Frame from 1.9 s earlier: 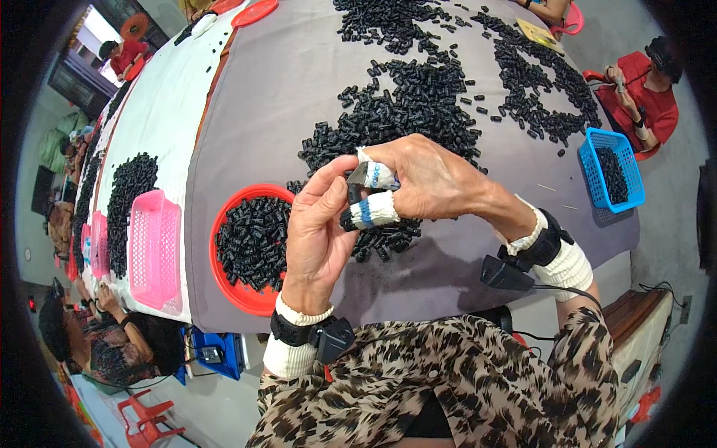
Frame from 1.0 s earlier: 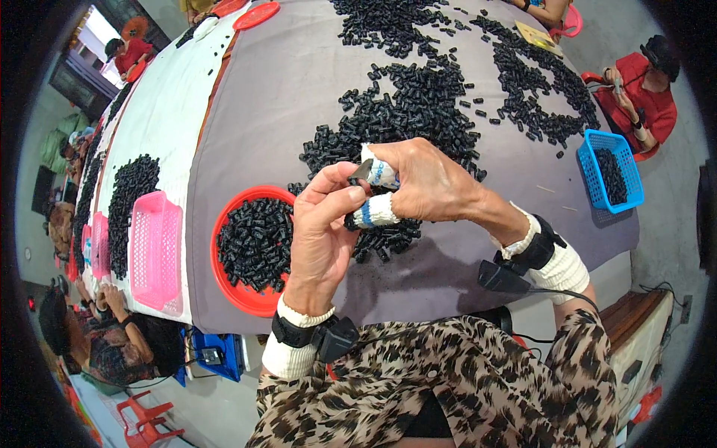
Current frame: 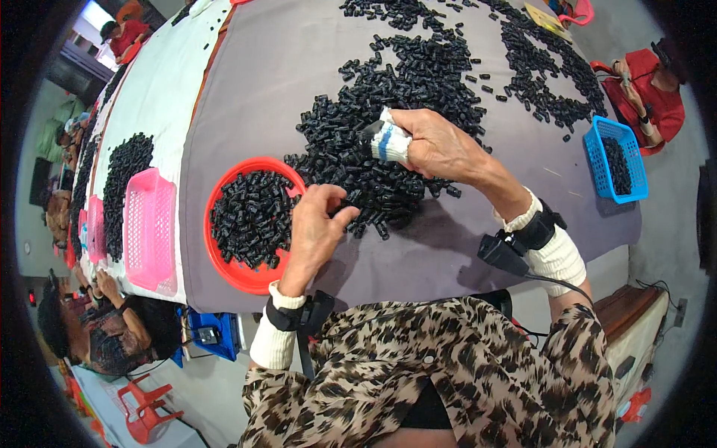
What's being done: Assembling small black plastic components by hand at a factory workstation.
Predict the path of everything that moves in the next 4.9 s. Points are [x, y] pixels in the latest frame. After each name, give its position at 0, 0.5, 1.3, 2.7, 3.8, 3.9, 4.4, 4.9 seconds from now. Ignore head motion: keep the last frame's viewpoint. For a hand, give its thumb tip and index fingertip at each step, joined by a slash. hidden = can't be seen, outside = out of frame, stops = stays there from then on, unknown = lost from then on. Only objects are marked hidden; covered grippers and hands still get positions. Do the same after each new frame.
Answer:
small metal trimming blade: [371, 130] [403, 130] [372, 103] [365, 136] [367, 136] [367, 136] [367, 143] [364, 149]
small black plastic cylinder: [343, 204] [367, 178] [335, 130] [362, 155] [364, 157] [365, 158] [365, 162] [363, 168]
left hand: [353, 210]/[339, 196] [366, 187]/[361, 176] [312, 128]/[326, 107] [338, 137]/[358, 120] [342, 141]/[362, 123] [343, 140]/[363, 124] [344, 142]/[362, 128] [346, 146]/[360, 131]
right hand: [404, 143]/[380, 142] [418, 151]/[418, 150] [363, 141]/[364, 120] [361, 182]/[376, 142] [362, 187]/[388, 152] [363, 187]/[389, 151] [367, 189]/[379, 154] [369, 184]/[381, 161]

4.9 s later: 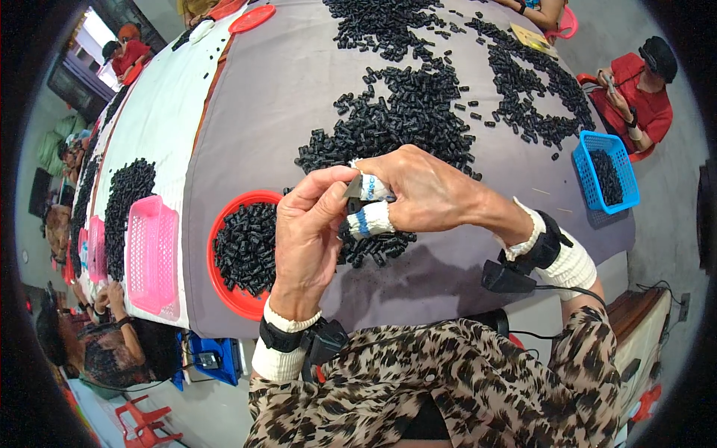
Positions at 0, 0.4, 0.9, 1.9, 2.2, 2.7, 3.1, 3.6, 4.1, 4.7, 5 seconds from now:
small metal trimming blade: [354, 187] [353, 187] [358, 179] [360, 178] [359, 180] [358, 187] [359, 180] [358, 182] [359, 185] [358, 176] [356, 164]
small black plastic cylinder: [353, 205] [352, 205] [350, 197] [354, 195] [354, 197] [355, 200] [356, 197] [354, 198] [357, 200] [353, 191] [311, 201]
left hand: [337, 186]/[350, 172] [336, 185]/[351, 171] [331, 179]/[348, 163] [334, 181]/[351, 162] [333, 185]/[351, 164] [337, 182]/[352, 164] [335, 181]/[350, 164] [334, 182]/[349, 164] [338, 184]/[350, 167] [351, 192]/[350, 172] [298, 192]/[301, 180]
right hand: [359, 219]/[370, 197] [358, 221]/[365, 197] [364, 216]/[366, 195] [371, 210]/[377, 190] [370, 211]/[375, 191] [372, 208]/[378, 191] [376, 207]/[377, 189] [372, 209]/[375, 190] [364, 216]/[373, 194] [359, 216]/[369, 191] [353, 196]/[367, 183]

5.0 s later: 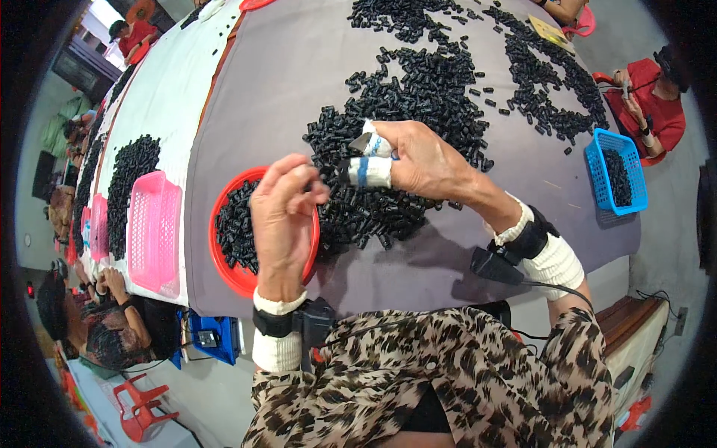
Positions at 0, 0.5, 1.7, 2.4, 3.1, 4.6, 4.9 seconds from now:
small metal trimming blade: [361, 142] [373, 141] [331, 146] [329, 149] [334, 161] [346, 166] [348, 156]
small black plastic cylinder: hidden hidden [298, 162] [322, 168] [330, 176] [340, 182] [339, 175]
left hand: [299, 170]/[303, 158] [290, 199]/[288, 190] [274, 158]/[294, 136] [300, 153]/[318, 135] [310, 155]/[327, 141] [320, 159]/[336, 147] [317, 158]/[336, 143]
right hand: [357, 175]/[372, 162] [375, 157]/[382, 159] [324, 194]/[341, 165] [332, 186]/[351, 161] [339, 190]/[351, 170] [351, 197]/[359, 173] [346, 199]/[357, 165]

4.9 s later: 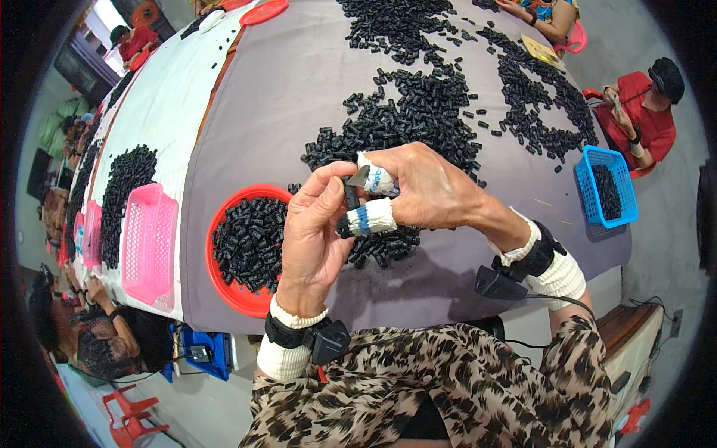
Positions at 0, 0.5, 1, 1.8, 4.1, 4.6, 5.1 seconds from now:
left hand: [331, 179]/[348, 164] [334, 179]/[353, 164] [344, 186]/[351, 165] [340, 180]/[355, 163] [362, 141]/[364, 132] [354, 139]/[362, 130] [348, 137]/[355, 131]
right hand: [356, 219]/[367, 186] [363, 218]/[375, 191] [365, 208]/[377, 187] [366, 213]/[380, 192] [356, 201]/[358, 184] [350, 190]/[354, 175] [350, 179]/[355, 167]

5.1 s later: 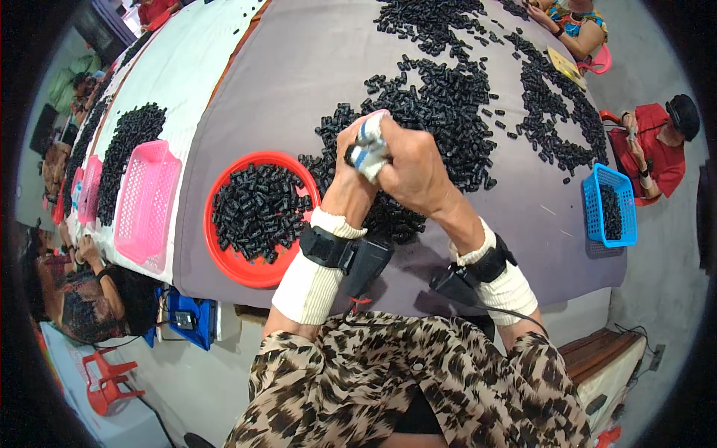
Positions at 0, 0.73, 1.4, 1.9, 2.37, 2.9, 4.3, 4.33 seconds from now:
small metal trimming blade: hidden hidden [430, 161] [424, 167] [372, 126] [358, 127] [394, 138] [395, 139]
small black plastic cylinder: hidden hidden [381, 192] [384, 169] [345, 136] [347, 143] [387, 156] [388, 156]
left hand: [371, 113]/[377, 108] [356, 118]/[363, 112] [378, 197]/[380, 182] [386, 177]/[383, 167] [322, 127]/[344, 114] [325, 130]/[351, 114] [371, 138]/[389, 127] [370, 138]/[389, 128]
right hand: [370, 153]/[376, 142] [358, 147]/[366, 140] [437, 176]/[441, 173] [431, 183]/[433, 180] [360, 173]/[378, 149] [350, 175]/[367, 154] [383, 183]/[401, 163] [384, 184]/[401, 164]

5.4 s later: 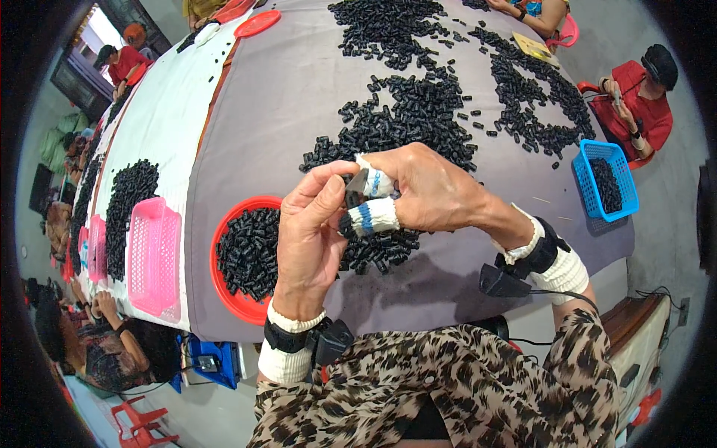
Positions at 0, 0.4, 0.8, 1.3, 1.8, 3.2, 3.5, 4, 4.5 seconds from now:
small metal trimming blade: [357, 181] [358, 180] [359, 184] [362, 189] [365, 174] [361, 190] [363, 182] [355, 192] [400, 171]
small black plastic cylinder: [353, 198] [351, 198] [355, 201] [360, 205] [356, 193] [360, 204] [360, 200] [336, 197] hidden
left hand: [338, 179]/[353, 167] [330, 185]/[348, 170] [335, 184]/[351, 168] [340, 185]/[356, 172] [340, 186]/[351, 167] [340, 190]/[356, 172] [339, 189]/[356, 171] [315, 188]/[328, 174] [284, 226]/[281, 215]
right hand: [364, 216]/[369, 196] [361, 232]/[369, 198] [363, 228]/[369, 198] [363, 222]/[373, 196] [362, 219]/[376, 191] [365, 221]/[374, 197] [365, 217]/[374, 192] [369, 214]/[375, 199] [419, 189]/[417, 185]

